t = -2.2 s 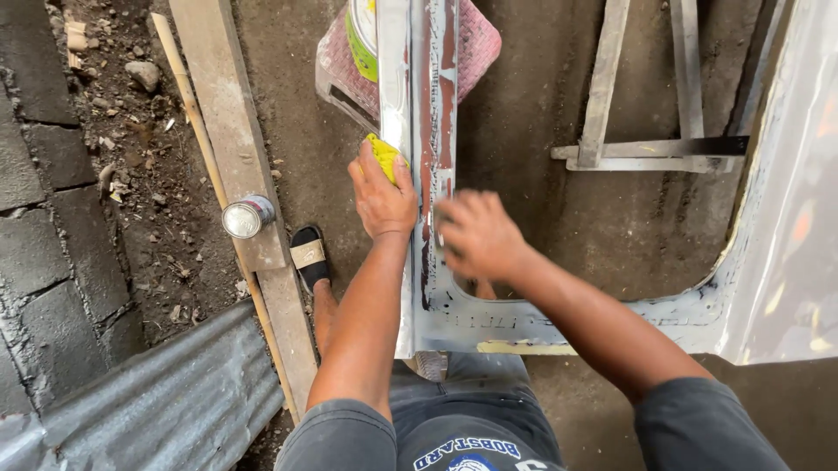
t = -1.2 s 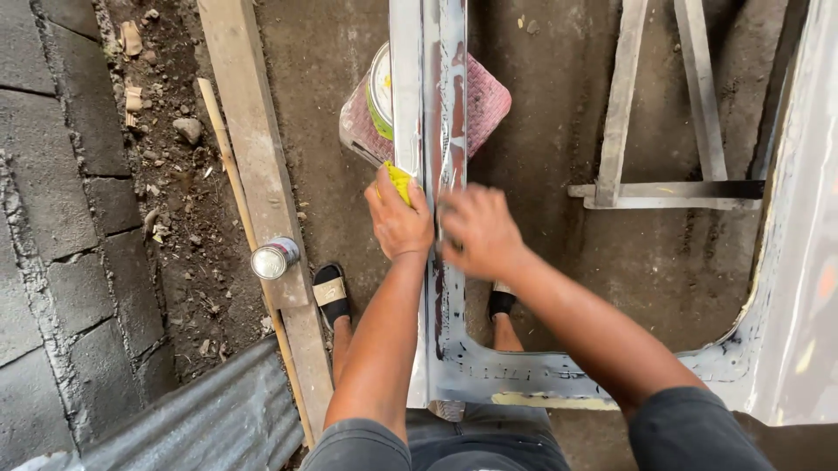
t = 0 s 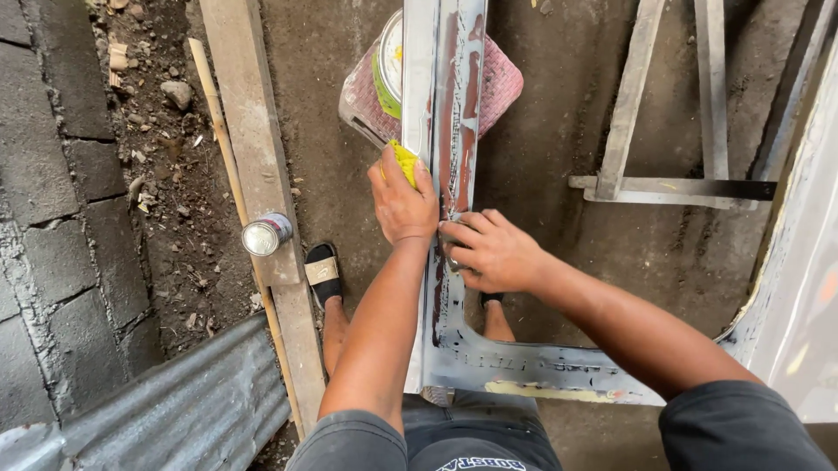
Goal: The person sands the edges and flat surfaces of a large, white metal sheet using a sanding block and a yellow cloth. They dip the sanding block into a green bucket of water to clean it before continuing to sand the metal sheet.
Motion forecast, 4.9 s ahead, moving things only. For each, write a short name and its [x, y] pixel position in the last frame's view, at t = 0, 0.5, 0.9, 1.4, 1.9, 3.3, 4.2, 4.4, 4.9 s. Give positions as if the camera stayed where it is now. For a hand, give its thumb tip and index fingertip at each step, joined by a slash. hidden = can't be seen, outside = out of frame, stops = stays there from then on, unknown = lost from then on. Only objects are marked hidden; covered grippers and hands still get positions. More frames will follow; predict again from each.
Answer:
dark sanding block: [453, 253] [445, 269] [456, 265] [450, 262] [442, 265] [445, 155] [447, 204] [445, 153] [445, 126]
right hand: [468, 259]/[455, 237] [456, 289]/[445, 263] [451, 289]/[471, 244] [450, 284]/[452, 255] [446, 272]/[445, 245] [448, 170]/[445, 142] [447, 209]/[441, 186] [447, 164]/[444, 141] [450, 144]/[445, 117]

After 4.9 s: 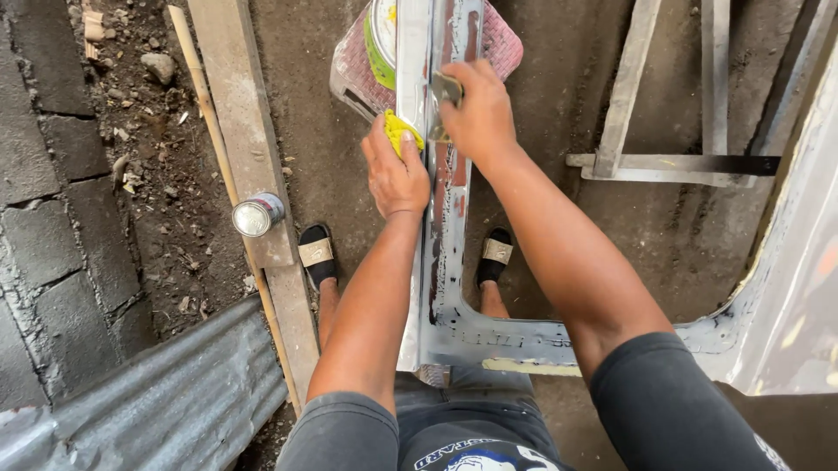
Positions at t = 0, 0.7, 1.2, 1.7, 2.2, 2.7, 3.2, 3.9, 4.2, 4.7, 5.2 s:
yellow cloth: [399, 132] [399, 184] [397, 200] [399, 174] stops
dark sanding block: [445, 97] [446, 146] [454, 210] [461, 269] [464, 269] [468, 222] [472, 179] [465, 255] [468, 203] [468, 256] [448, 286]
left hand: [408, 136]/[381, 114] [408, 188]/[380, 167] [409, 202]/[382, 183] [414, 173]/[382, 156] stops
right hand: [450, 116]/[445, 87] [446, 157]/[442, 129] [448, 257]/[437, 236] [459, 270]/[455, 244] [466, 267]/[461, 241] [467, 231]/[466, 203] [468, 198]/[471, 172] [462, 261]/[459, 236] [467, 215]/[465, 189] [470, 254]/[465, 230] [456, 289]/[444, 266]

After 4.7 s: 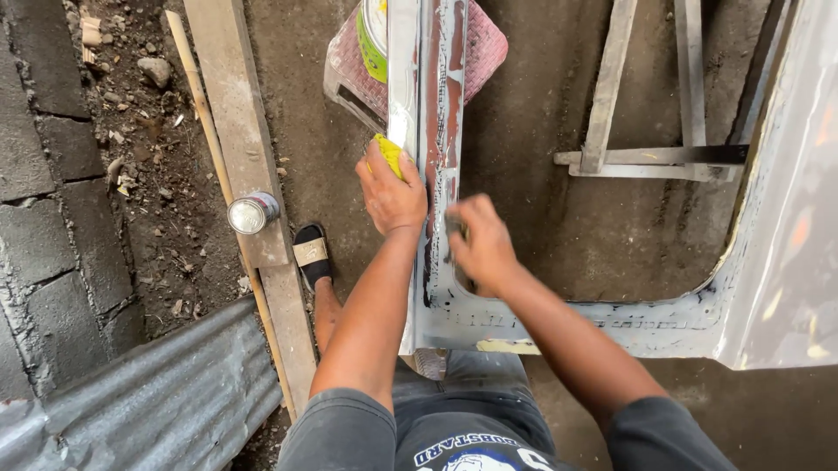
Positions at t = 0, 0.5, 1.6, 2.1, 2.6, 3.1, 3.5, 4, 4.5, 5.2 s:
yellow cloth: [389, 156] [389, 153] [390, 155] [390, 156] [393, 153] [394, 160] [413, 145] [420, 51] [410, 202] [412, 146]
dark sanding block: [457, 232] [438, 262] [441, 236] [440, 145] [435, 62] [432, 101] [438, 93] [450, 89] stops
left hand: [405, 155]/[374, 137] [405, 155]/[373, 137] [406, 154]/[375, 136] [405, 155]/[374, 137] [405, 157]/[375, 138] [409, 177]/[379, 148] [427, 169]/[414, 130] [428, 75]/[424, 25] [422, 214]/[403, 179] [423, 168]/[405, 129]
right hand: [459, 230]/[453, 206] [446, 265]/[434, 243] [450, 230]/[442, 207] [445, 153]/[441, 125] [435, 73]/[433, 45] [436, 116]/[435, 77] [441, 102]/[456, 60] [453, 94]/[478, 57] [453, 90]/[474, 54] [451, 89]/[472, 51]

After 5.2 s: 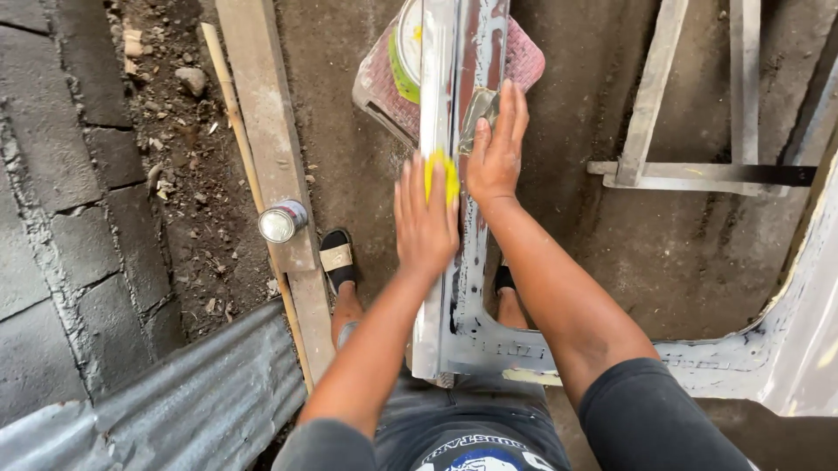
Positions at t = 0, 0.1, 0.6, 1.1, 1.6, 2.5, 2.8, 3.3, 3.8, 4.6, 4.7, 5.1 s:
yellow cloth: [441, 178] [433, 235] [428, 197] [429, 202] [419, 225] stops
dark sanding block: [479, 118] [477, 117] [481, 142] [473, 153] [444, 173] [417, 167] [435, 92] [438, 96] [440, 113] [442, 133] [448, 116] [454, 104]
left hand: [452, 199]/[434, 161] [447, 250]/[428, 218] [447, 214]/[414, 184] [447, 218]/[415, 187] [435, 238]/[399, 213] stops
right hand: [483, 119]/[507, 81] [482, 120]/[507, 81] [480, 159]/[501, 117] [466, 166]/[483, 132] [443, 171]/[449, 143] [443, 183]/[432, 165] [451, 126]/[438, 114] [444, 131]/[429, 117] [459, 151]/[437, 135] [463, 167]/[444, 149] [463, 157]/[446, 135] [470, 143]/[452, 122]

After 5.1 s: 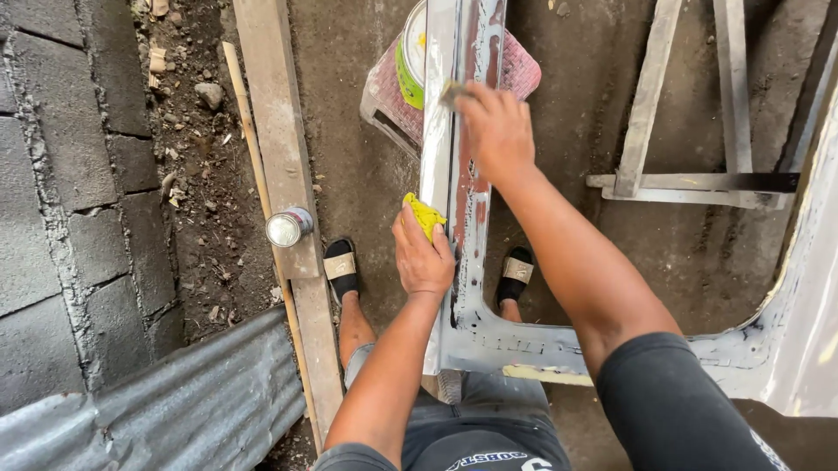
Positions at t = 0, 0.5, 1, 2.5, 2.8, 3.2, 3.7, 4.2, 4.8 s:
yellow cloth: [424, 216] [425, 214] [425, 215] [446, 248] [457, 120] [468, 283] [474, 178] [434, 248] [426, 218]
dark sanding block: [454, 96] [481, 102] [493, 101] [498, 191] [498, 200] [504, 203] [513, 235] [482, 240] [479, 265]
left hand: [438, 226]/[403, 200] [438, 226]/[403, 200] [438, 225]/[404, 200] [463, 267]/[456, 231] [476, 150]/[466, 107] [482, 304]/[481, 268] [489, 213]/[487, 173] [446, 265]/[430, 239] [441, 230]/[414, 206]
right hand: [469, 133]/[452, 112] [486, 137]/[477, 120] [492, 132]/[490, 125] [492, 207]/[502, 188] [493, 214]/[503, 194] [502, 212]/[511, 198] [505, 245]/[516, 231] [477, 254]/[487, 240] [478, 268]/[492, 257]

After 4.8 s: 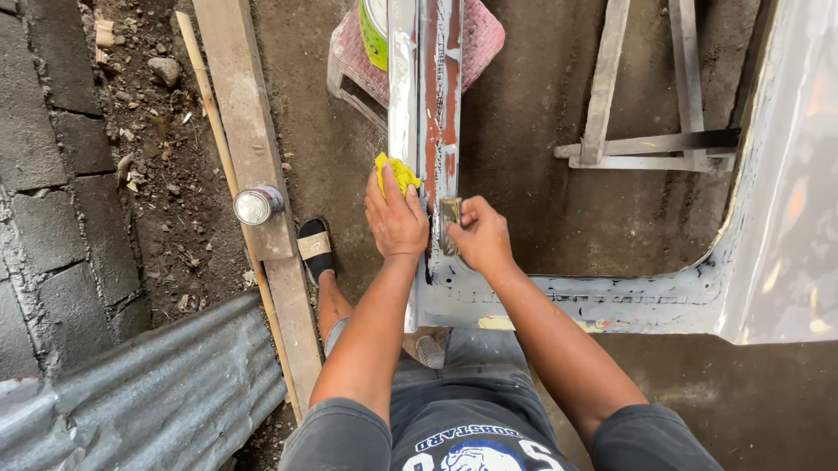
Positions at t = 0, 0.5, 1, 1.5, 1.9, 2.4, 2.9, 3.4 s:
dark sanding block: [450, 222] [458, 213] [462, 227] [458, 236] [461, 191] [451, 191] stops
right hand: [450, 225]/[462, 213] [453, 216]/[470, 211] [459, 223]/[475, 217] [456, 232]/[471, 226] [458, 201]/[473, 195] [449, 202]/[464, 193] [448, 212]/[461, 203] [450, 205]/[458, 187]

